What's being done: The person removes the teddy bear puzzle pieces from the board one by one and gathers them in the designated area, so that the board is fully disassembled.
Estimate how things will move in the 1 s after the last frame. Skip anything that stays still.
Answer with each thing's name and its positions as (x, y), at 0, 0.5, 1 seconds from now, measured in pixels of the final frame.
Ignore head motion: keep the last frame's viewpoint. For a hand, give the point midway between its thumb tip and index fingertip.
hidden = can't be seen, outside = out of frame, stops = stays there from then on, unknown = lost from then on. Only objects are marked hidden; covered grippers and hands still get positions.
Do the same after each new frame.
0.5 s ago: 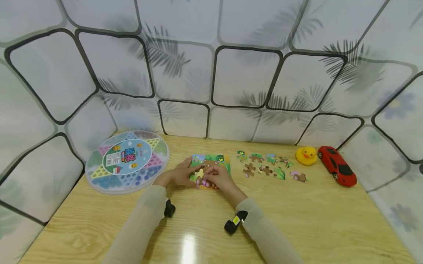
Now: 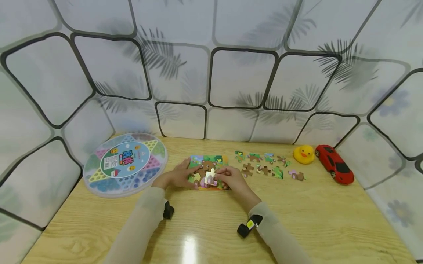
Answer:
yellow, pink and brown jigsaw piece: (210, 177) (244, 179) (259, 183)
right hand: (216, 175) (248, 177) (263, 180)

